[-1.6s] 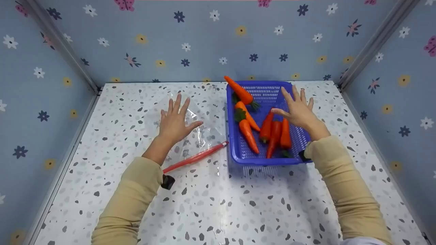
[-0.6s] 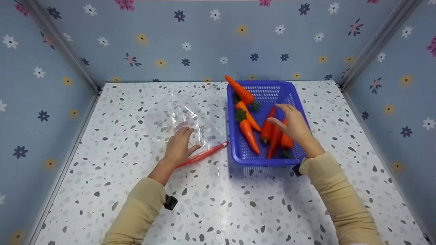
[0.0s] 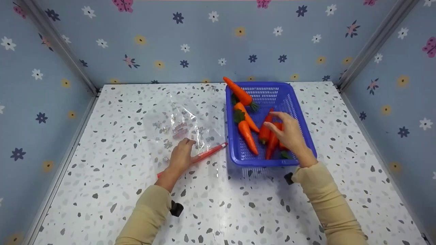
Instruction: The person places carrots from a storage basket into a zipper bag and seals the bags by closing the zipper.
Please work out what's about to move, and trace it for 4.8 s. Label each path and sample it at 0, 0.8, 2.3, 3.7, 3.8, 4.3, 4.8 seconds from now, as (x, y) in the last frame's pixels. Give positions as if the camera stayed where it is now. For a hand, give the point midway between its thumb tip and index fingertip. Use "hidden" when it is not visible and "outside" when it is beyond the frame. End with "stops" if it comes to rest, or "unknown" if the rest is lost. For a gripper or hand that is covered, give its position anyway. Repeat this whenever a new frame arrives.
clear zipper bag with red zip: (184, 131) (184, 131) (190, 144) (208, 141) stops
left hand: (193, 146) (191, 151) (210, 141) (196, 123) (197, 123) stops
right hand: (262, 116) (259, 128) (232, 141) (236, 139) (236, 138) (241, 122) (249, 105)

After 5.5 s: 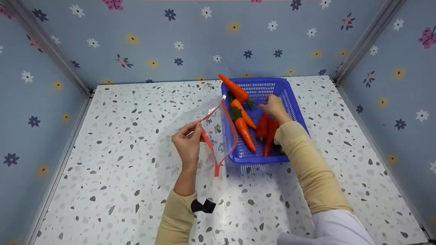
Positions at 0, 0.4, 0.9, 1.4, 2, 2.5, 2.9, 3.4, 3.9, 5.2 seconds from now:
red-orange carrot with short stem: (262, 125) (262, 125) (262, 125) (262, 125) (257, 124) (255, 130) (255, 130) (256, 119) (258, 108) (235, 127)
right hand: (257, 101) (260, 107) (260, 111) (258, 112) (252, 109) (249, 116) (252, 116) (256, 104) (259, 90) (240, 113)

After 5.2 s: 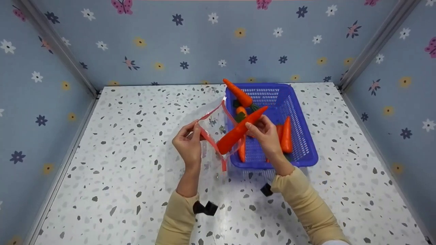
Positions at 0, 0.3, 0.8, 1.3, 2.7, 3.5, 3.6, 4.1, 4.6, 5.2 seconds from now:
red-orange carrot with short stem: (239, 132) (190, 157) stops
orange carrot with green leaves: (242, 146) (242, 146) (242, 146) (242, 146) (240, 139) (247, 128) (248, 128) (247, 133) (235, 148) (222, 148)
right hand: (244, 118) (241, 123) (242, 131) (241, 137) (236, 146) (249, 137) (251, 137) (255, 149) (252, 154) (242, 134)

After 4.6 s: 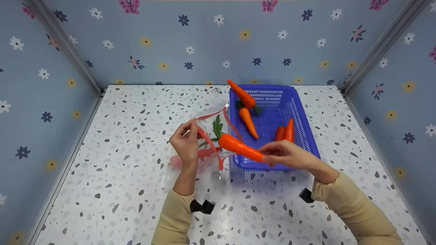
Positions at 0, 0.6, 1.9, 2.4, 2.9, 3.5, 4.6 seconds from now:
orange carrot with green leaves: (240, 148) (226, 148) (201, 160) stops
right hand: (255, 154) (246, 134) (247, 110) (246, 112) (244, 117) (242, 123) (247, 123)

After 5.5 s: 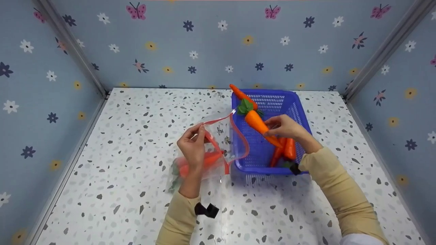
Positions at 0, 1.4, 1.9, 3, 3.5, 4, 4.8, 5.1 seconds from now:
light orange carrot with green leaves: (261, 127) (251, 146) (239, 140) (236, 152) stops
right hand: (259, 127) (249, 145) (239, 136) (253, 110) (270, 108) (277, 115) (274, 128) (271, 131)

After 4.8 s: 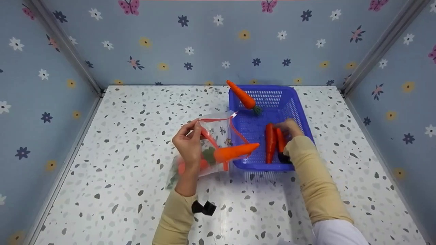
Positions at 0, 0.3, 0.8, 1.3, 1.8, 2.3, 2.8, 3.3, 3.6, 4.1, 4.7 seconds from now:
long red-orange carrot with short stem: (270, 142) (270, 142) (268, 141) (266, 141) (263, 140) (259, 131) (261, 130) (263, 125) (261, 121) (250, 120) (234, 131)
right hand: (272, 124) (269, 127) (268, 124) (263, 125) (257, 128) (257, 116) (259, 110) (263, 105) (263, 102) (253, 105) (239, 116)

